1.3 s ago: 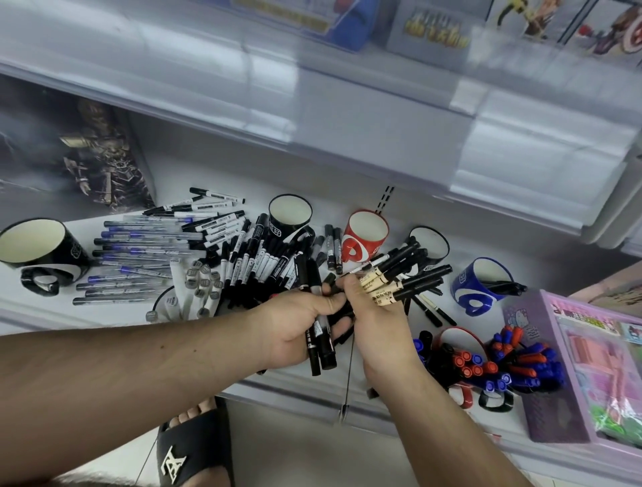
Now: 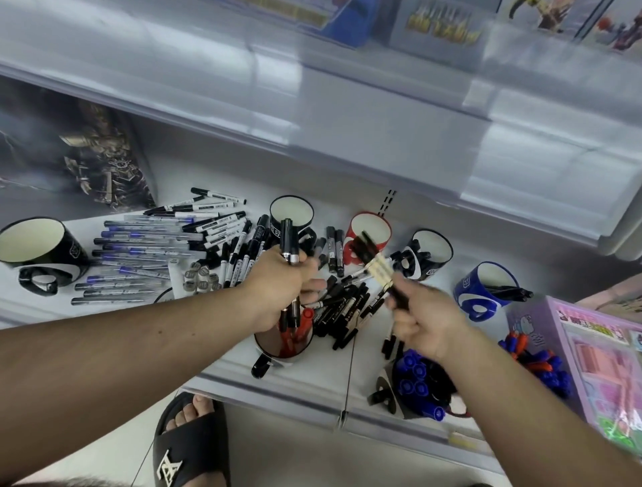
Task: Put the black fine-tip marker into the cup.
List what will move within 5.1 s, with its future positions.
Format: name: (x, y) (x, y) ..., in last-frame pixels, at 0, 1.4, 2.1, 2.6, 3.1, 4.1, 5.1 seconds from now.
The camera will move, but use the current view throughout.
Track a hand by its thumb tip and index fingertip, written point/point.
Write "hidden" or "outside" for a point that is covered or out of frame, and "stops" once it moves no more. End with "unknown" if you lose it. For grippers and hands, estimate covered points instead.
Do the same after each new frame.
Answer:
bunch of cream-barrel fine-tip markers: (378, 267) (371, 241) stops
black marker with silver label: (294, 276) (322, 330) (486, 326) (480, 351) (358, 351) (361, 251) hidden
slim black marker: (286, 281) (290, 332) (353, 339) (388, 338) (342, 344) (362, 241) hidden
left hand: (318, 261)/(316, 263) (331, 305)/(339, 322) (382, 336)/(385, 326) (396, 345)/(410, 317) (361, 344)/(376, 343) (300, 263)/(297, 255) (295, 296)/(301, 287)
right hand: (389, 276)/(377, 284) (340, 289)/(339, 298) (537, 336)/(535, 326) (523, 343)/(520, 325) (393, 321)/(384, 308) (395, 251)/(397, 247) (353, 291)/(367, 303)

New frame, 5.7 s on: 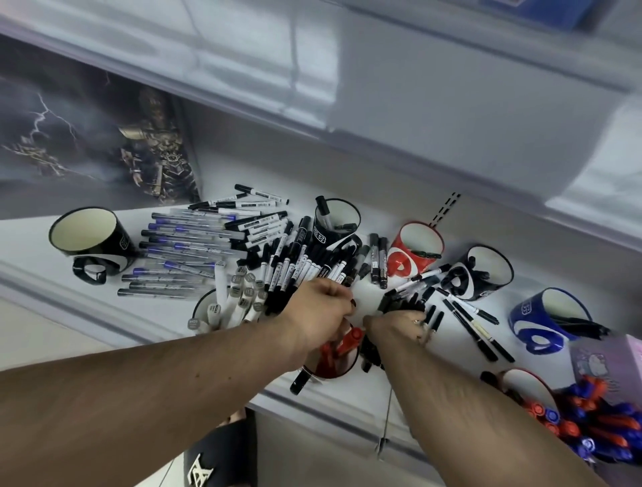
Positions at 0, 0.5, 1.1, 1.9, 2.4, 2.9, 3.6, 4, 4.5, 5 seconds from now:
bunch of assorted black markers: (391, 326) (404, 334) (434, 346) (448, 326) (445, 329) (438, 339) (423, 327) (428, 326) (434, 327) (418, 325)
gray-capped whiteboard marker: hidden hidden hidden (397, 308) (384, 310) (386, 309) (367, 297) (368, 299) (372, 301) (367, 297)
cream-barrel black fine-tip marker: hidden hidden hidden (438, 320) (451, 340) (492, 329) (511, 350) (480, 361) (480, 364) (473, 358)
left hand: (347, 309)/(353, 299) (347, 310)/(353, 303) (428, 316)/(422, 333) (423, 368)/(425, 362) (416, 377)/(428, 373) (416, 386)/(419, 370) (407, 359)/(417, 351) (410, 359)/(421, 353) (412, 363)/(424, 357) (418, 354)/(428, 347)
right hand: (373, 317)/(421, 320) (388, 324)/(425, 323) (408, 340)/(419, 318) (451, 297)/(435, 310) (470, 298)/(461, 297) (452, 269)/(455, 281) (543, 278)/(514, 291) (461, 322)/(445, 288) (464, 300)/(453, 295) (457, 298)/(448, 298)

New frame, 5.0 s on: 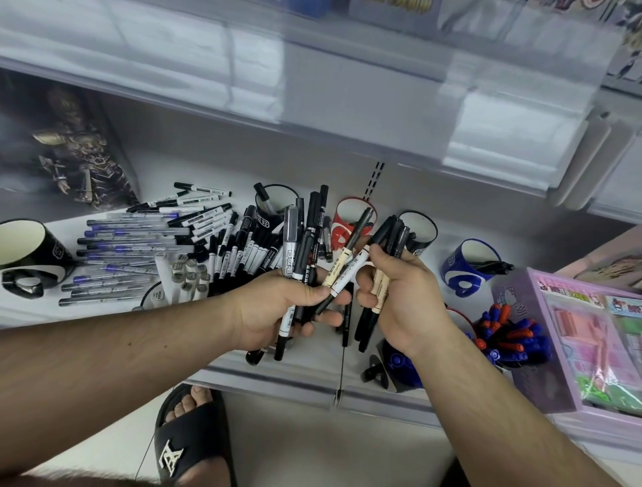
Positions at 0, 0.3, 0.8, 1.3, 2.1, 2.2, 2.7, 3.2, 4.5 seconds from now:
bunch of assorted black markers: (309, 259) (315, 256) (378, 270) (381, 279) (428, 304) (423, 304) (395, 320) (378, 312) (375, 272)
gray-capped whiteboard marker: (289, 256) (295, 256) (297, 259) (284, 247) (273, 227) (274, 225) (292, 238) (291, 249) (275, 244)
white-barrel black-capped marker: (351, 269) (364, 283) (376, 275) (380, 282) (429, 314) (422, 314) (399, 326) (382, 318) hidden
black fine-tip marker with red mark: hidden hidden (321, 256) (345, 258) (351, 268) (347, 270) (353, 309) (371, 315) hidden
left hand: (333, 295)/(346, 291) (336, 298)/(347, 291) (315, 333)/(343, 312) (327, 286)/(336, 283) (322, 259)/(323, 260) (323, 255)/(320, 257) (331, 278)/(339, 273) (329, 289)/(337, 280) (308, 273)/(324, 280)
right hand: (367, 248)/(358, 248) (343, 241)/(334, 249) (353, 244)/(355, 253) (349, 258)/(349, 258) (390, 307)/(392, 295) (381, 313)/(387, 301) (364, 312)/(342, 296) (347, 285)/(356, 300) (343, 242)/(354, 256)

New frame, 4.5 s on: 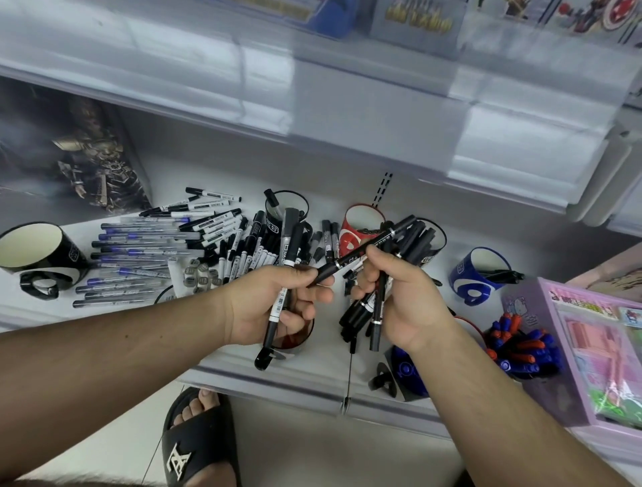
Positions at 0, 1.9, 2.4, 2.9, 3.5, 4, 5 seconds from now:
bunch of assorted black markers: (386, 281) hidden (385, 208) (379, 208) (358, 221) stops
gray-capped whiteboard marker: (287, 251) (282, 240) (280, 250) (280, 276) (281, 271) (297, 301) (296, 268)
black fine-tip marker: hidden (296, 254) (288, 270) (289, 304) (299, 298) (337, 307) hidden
left hand: (320, 280)/(335, 288) (311, 244)/(317, 256) (310, 255)/(314, 269) (310, 279)/(314, 292) (318, 273)/(332, 271) (332, 322)/(342, 319) (309, 289)/(315, 279)

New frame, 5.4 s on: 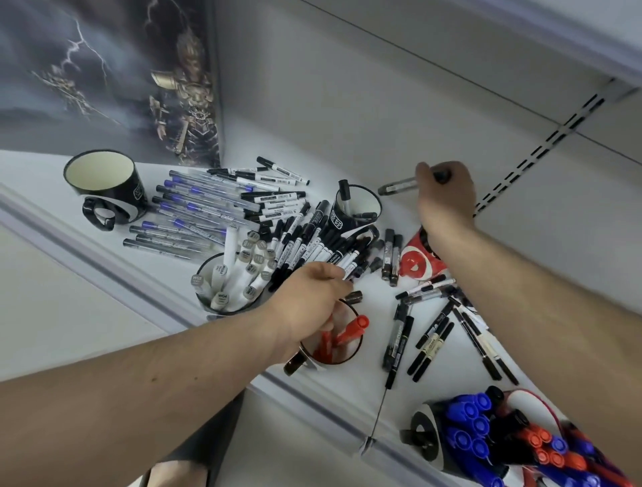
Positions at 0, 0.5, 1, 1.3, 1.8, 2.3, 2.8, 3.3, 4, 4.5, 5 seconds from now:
gray-capped whiteboard marker: (413, 183) (361, 209) stops
black fine-tip marker: hidden hidden (487, 209) (470, 240) (455, 251) hidden hidden hidden hidden hidden hidden
handful of mixed black markers: (421, 346) (421, 346) (421, 346) (421, 346) (421, 346) (421, 346) (406, 356) (405, 351) (427, 333) (420, 337) (387, 317)
thick gray marker: hidden hidden (394, 333) (394, 333) (394, 333) (394, 333) (394, 333) (421, 318) (468, 292) (442, 322) (441, 343)
left hand: (349, 279)/(348, 272) (332, 289)/(336, 282) (350, 298)/(354, 288) (377, 306)/(383, 300) (410, 315)/(419, 310) (391, 306)/(402, 294) (381, 311)/(386, 300) (384, 316)/(389, 305) (410, 325)/(408, 333) (446, 363)/(423, 377) (414, 362)/(412, 369)
right hand: (424, 160)/(426, 173) (382, 208)/(379, 190) (530, 199)/(518, 188) (488, 225)/(478, 221) (477, 339)/(479, 328) (426, 307)/(447, 317) (368, 343)/(405, 334) (396, 343)/(420, 321) (419, 309)/(423, 303) (386, 316)/(394, 311) (450, 289)/(398, 287)

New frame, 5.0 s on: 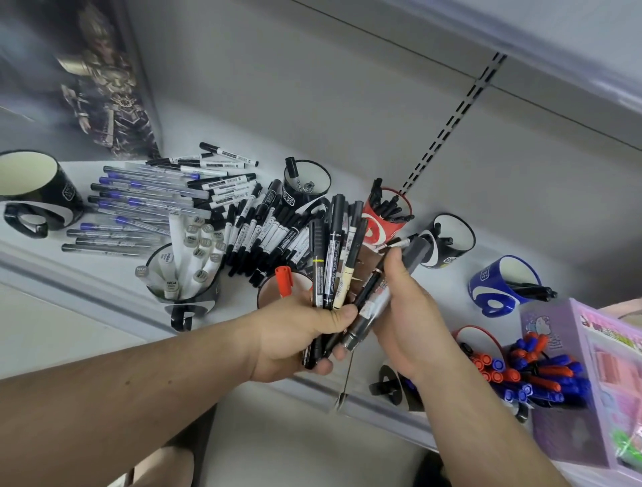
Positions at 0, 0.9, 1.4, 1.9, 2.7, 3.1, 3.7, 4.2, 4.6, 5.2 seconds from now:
handful of mixed black markers: (331, 276) (248, 228) (229, 235) (250, 232) (287, 251) (293, 261) (280, 254) (290, 259) (292, 262) (299, 258)
thick gray marker: (384, 293) (362, 167) (317, 189) (324, 180) stops
black twin-tip marker with white lettering: (361, 296) (295, 230) (288, 248) (310, 251) (372, 257) (362, 254) (420, 263) (398, 270) (409, 276) (432, 282)
white-barrel twin-tip marker: hidden hidden hidden (293, 218) (326, 239) (342, 243) (409, 251) (393, 250) (405, 254) (427, 262)
cream-barrel black fine-tip marker: (344, 283) (275, 235) (268, 250) (286, 243) (311, 263) (323, 271) (340, 249) (360, 255) (373, 266) (373, 275)
left hand: (361, 314)/(361, 320) (295, 256)/(300, 267) (288, 270)/(297, 276) (308, 267)/(320, 268) (341, 302)/(351, 294) (355, 310)/(358, 303) (329, 288)/(342, 283) (341, 303)/(351, 288) (335, 291)/(351, 285) (340, 305)/(352, 301)
right hand: (385, 242)/(345, 249) (364, 166)/(368, 162) (320, 177)/(326, 173) (343, 194)/(324, 223) (369, 236)/(357, 248) (332, 246)/(320, 256) (404, 236)/(384, 244) (372, 241)/(366, 260) (380, 248)/(361, 249) (427, 240)/(386, 242)

